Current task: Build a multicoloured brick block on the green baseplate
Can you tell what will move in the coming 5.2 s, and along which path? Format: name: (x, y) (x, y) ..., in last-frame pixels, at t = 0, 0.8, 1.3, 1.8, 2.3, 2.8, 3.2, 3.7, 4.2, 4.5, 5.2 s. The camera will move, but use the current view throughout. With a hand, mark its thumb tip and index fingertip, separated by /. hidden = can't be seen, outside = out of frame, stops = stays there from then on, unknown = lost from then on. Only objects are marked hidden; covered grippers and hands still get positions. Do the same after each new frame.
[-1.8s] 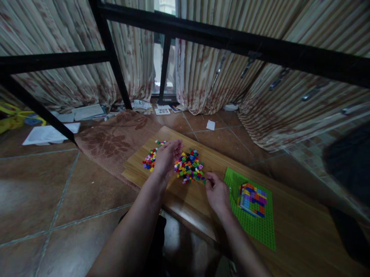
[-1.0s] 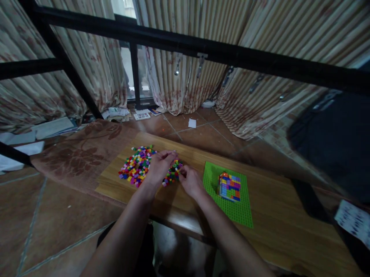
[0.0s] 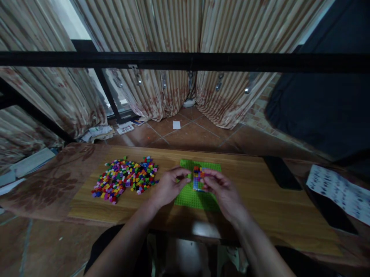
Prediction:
left hand: (190, 180)/(193, 177) (196, 177)/(199, 173) (196, 177)/(199, 172) (198, 176)/(200, 175) (197, 175)/(201, 175) (196, 174)/(201, 178) (197, 174)/(199, 182) (196, 176)/(197, 183) (197, 175)/(200, 178) (194, 172)/(197, 173) (200, 174)/(196, 172)
right hand: (205, 177)/(205, 172) (236, 173)/(234, 171) (234, 173)/(231, 171) (234, 173)/(231, 171) (233, 174)/(231, 172) (230, 175)/(227, 173) (229, 175)/(226, 174) (223, 176)/(221, 174) (215, 175)/(213, 174) stops

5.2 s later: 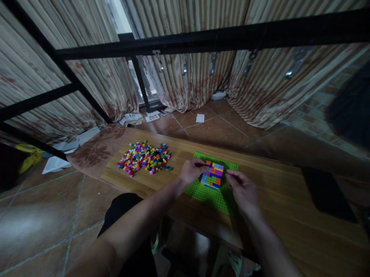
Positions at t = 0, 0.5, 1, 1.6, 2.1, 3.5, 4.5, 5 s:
small light blue brick: hidden hidden hidden hidden hidden hidden (212, 186) (221, 179)
left hand: (210, 169)/(207, 166) (210, 169)/(207, 166) (191, 161)/(191, 167) (191, 174)/(195, 178) (177, 187)/(183, 187) (156, 157)/(162, 160) (209, 191)/(216, 188) (205, 180)/(210, 174)
right hand: (226, 174)/(226, 172) (220, 178)/(220, 171) (225, 176)/(224, 173) (225, 176)/(232, 174) (155, 167)/(156, 164) unknown

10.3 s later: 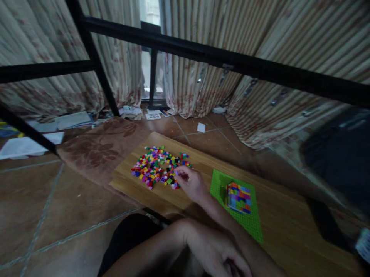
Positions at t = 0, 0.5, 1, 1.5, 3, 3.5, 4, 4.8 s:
small lilac brick: (176, 172) (261, 223) (256, 205) (252, 205) hidden hidden hidden hidden
left hand: outside (249, 213)/(247, 217) (246, 206)/(248, 205) (248, 210)/(251, 206) (255, 213)/(254, 210) (272, 252)/(259, 237) (276, 249)/(256, 232) (234, 206)/(238, 201)
right hand: (178, 177)/(175, 174) (262, 225)/(257, 219) (261, 210)/(254, 207) (255, 208)/(251, 206) (254, 220)/(250, 218) (175, 187)/(175, 183) (176, 182)/(173, 180) unknown

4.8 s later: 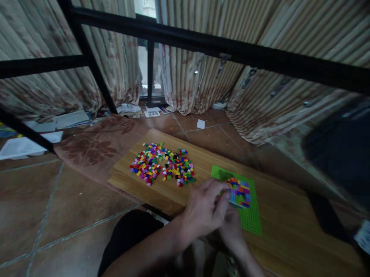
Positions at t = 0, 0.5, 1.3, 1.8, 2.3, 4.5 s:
small purple brick: hidden (251, 211) (244, 198) (241, 192) hidden hidden
left hand: (230, 200)/(234, 195) (254, 217)/(259, 215) (247, 198)/(245, 188) (240, 197)/(240, 192) (244, 197)/(242, 194) (266, 244)/(239, 234)

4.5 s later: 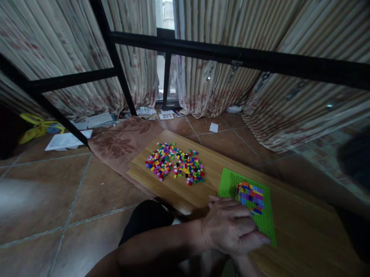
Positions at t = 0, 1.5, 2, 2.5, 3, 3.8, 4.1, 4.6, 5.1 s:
small black brick: hidden hidden (251, 204) (249, 192) (252, 194) (252, 195) (252, 195) hidden hidden
left hand: (273, 247)/(245, 235) (217, 171)/(219, 181) (250, 206)/(256, 207) (246, 194)/(250, 194) (252, 199)/(249, 197) (250, 198)/(250, 197) (250, 198)/(251, 197) (255, 206)/(256, 197) (254, 207)/(254, 198)

